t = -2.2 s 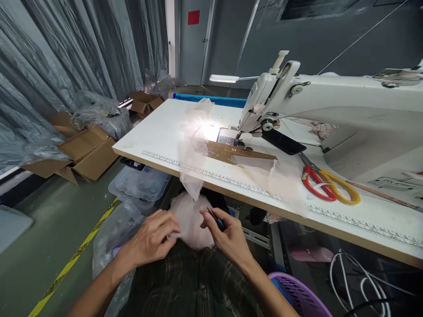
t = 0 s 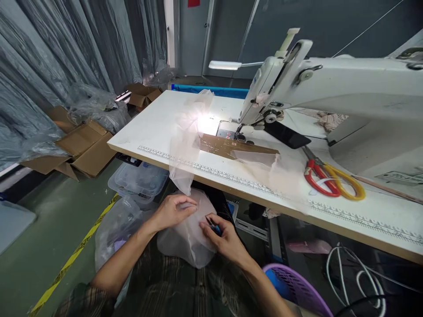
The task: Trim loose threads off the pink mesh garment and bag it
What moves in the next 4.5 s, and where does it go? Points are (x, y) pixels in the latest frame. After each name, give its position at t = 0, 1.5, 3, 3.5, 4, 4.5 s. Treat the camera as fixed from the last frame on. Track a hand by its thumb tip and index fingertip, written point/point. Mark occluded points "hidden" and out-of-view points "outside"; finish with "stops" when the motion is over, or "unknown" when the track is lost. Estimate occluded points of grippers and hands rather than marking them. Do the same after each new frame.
blue thread snips: (213, 226) (203, 238) (192, 216) (218, 227) (223, 222) (221, 222)
pink mesh garment: (189, 216) (187, 213) (183, 209) (191, 211) (193, 208) (191, 204)
left hand: (194, 209)/(196, 206) (188, 217)/(193, 217) (184, 218)/(185, 222) (187, 213)/(182, 211) (202, 224)/(205, 216) (200, 230)/(200, 217)
right hand: (199, 222)/(202, 230) (187, 234)/(190, 238) (187, 219)/(186, 224) (206, 221)/(206, 230) (215, 213)/(213, 217) (213, 215)/(216, 216)

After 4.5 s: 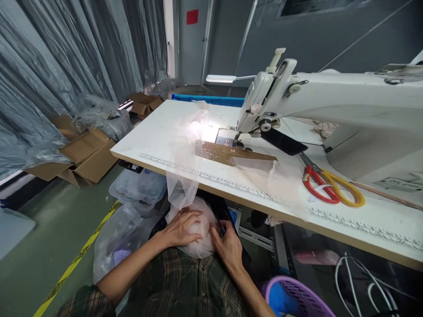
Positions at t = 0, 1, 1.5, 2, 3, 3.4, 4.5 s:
blue thread snips: (221, 230) (206, 255) (194, 219) (187, 216) (222, 229) (223, 220) (212, 252)
pink mesh garment: (192, 211) (188, 220) (185, 213) (182, 210) (195, 217) (189, 211) (190, 221)
left hand: (201, 238)/(200, 225) (189, 218)/(200, 215) (182, 217)/(187, 218) (181, 214)/(185, 219) (195, 213)/(199, 207) (209, 252)/(214, 226) (190, 223)/(203, 224)
right hand: (214, 223)/(216, 224) (192, 251)/(195, 260) (196, 210)/(190, 226) (188, 211)/(186, 224) (211, 223)/(212, 227) (214, 214)/(214, 211) (194, 242)/(190, 245)

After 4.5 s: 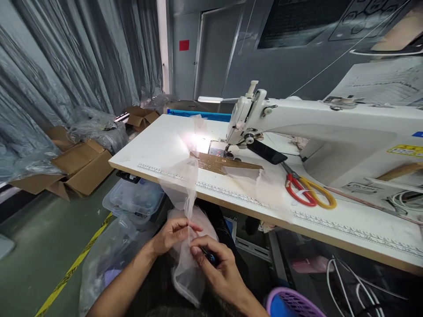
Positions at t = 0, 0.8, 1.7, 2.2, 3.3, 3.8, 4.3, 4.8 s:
blue thread snips: (210, 256) (193, 226) (185, 225) (211, 248) (201, 227) (203, 258) (187, 225) (178, 222)
pink mesh garment: (188, 227) (181, 225) (179, 220) (189, 228) (183, 215) (185, 221) (182, 221) (177, 216)
left hand: (189, 229)/(200, 231) (180, 226)/(182, 226) (181, 226)/(182, 230) (188, 231)/(189, 233) (175, 227)/(182, 223) (185, 225)/(194, 229) (180, 224)/(183, 226) (175, 222)/(177, 227)
right hand: (193, 248)/(189, 252) (196, 217)/(189, 235) (185, 223)/(185, 235) (199, 243)/(201, 254) (186, 222)/(188, 227) (190, 257)/(198, 264) (190, 220)/(183, 233) (179, 220)/(181, 233)

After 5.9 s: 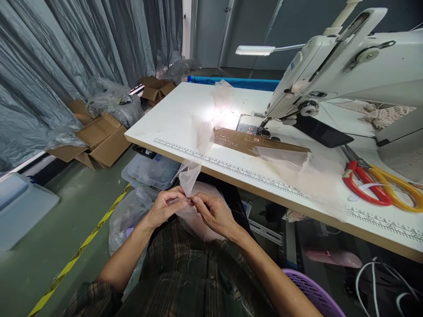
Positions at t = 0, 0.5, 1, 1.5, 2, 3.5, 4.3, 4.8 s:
blue thread snips: (190, 201) (204, 210) (223, 244) (242, 224) (238, 204) (205, 207) (211, 206) (242, 220)
pink mesh garment: (194, 195) (194, 197) (202, 218) (211, 208) (204, 196) (199, 204) (198, 205) (207, 207)
left hand: (187, 202)/(191, 207) (189, 203)/(193, 206) (186, 243)/(181, 242) (210, 205)/(215, 198) (224, 234)/(232, 209) (201, 210)/(203, 210) (203, 211)/(201, 215) (204, 190)/(204, 186)
right hand: (192, 197)/(193, 210) (191, 215)/(193, 209) (211, 242)/(212, 253) (234, 218)/(230, 219) (227, 194)/(222, 191) (208, 203)/(205, 218) (211, 208)/(202, 212) (230, 212)/(228, 218)

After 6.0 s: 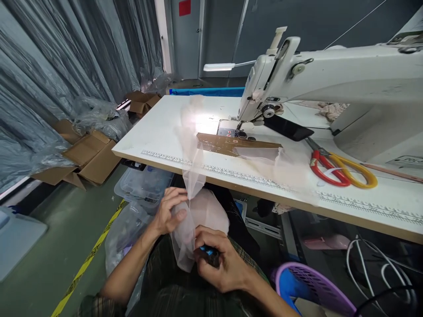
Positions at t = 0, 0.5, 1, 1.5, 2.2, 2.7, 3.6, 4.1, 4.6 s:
blue thread snips: (208, 252) (203, 206) (196, 207) (196, 208) (211, 214) (213, 215) (201, 215) (208, 209) (212, 213)
left hand: (185, 211)/(193, 205) (192, 211)/(195, 211) (189, 209)/(192, 211) (188, 209)/(190, 211) (197, 220)/(201, 208) (192, 207)/(191, 215) (196, 214)/(193, 218) (197, 215)/(193, 219) (198, 222)/(197, 214)
right hand: (202, 259)/(203, 260) (206, 199)/(201, 214) (198, 204)/(196, 214) (197, 207)/(194, 213) (197, 212)/(196, 215) (200, 213)/(198, 221) (203, 212)/(205, 227) (209, 208)/(205, 218) (199, 216)/(199, 214)

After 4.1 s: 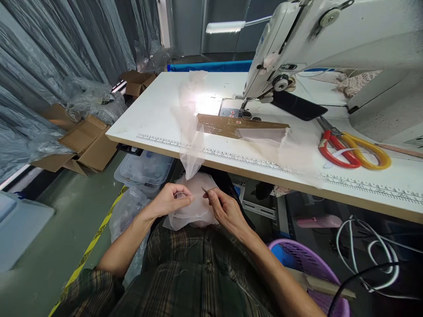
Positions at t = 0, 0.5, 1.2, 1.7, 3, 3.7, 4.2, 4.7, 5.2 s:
blue thread snips: (207, 193) (211, 197) (236, 199) (226, 193) (213, 200) (215, 225) (198, 200) (194, 200) (201, 201)
pink mesh garment: (193, 195) (192, 196) (197, 193) (196, 187) (196, 184) (195, 198) (189, 199) stops
left hand: (195, 198)/(191, 202) (196, 205)/(196, 197) (190, 179)/(186, 171) (215, 213)/(217, 186) (201, 220)/(195, 229) (199, 211)/(208, 205) (191, 202)/(192, 204) (188, 201)/(189, 203) (190, 203)/(189, 207)
right hand: (207, 192)/(203, 201) (197, 199)/(197, 197) (225, 195)/(223, 201) (218, 186)/(215, 184) (195, 197)/(201, 192) (202, 222)/(194, 226) (201, 194)/(199, 212) (195, 195)/(194, 208) (192, 204)/(192, 206)

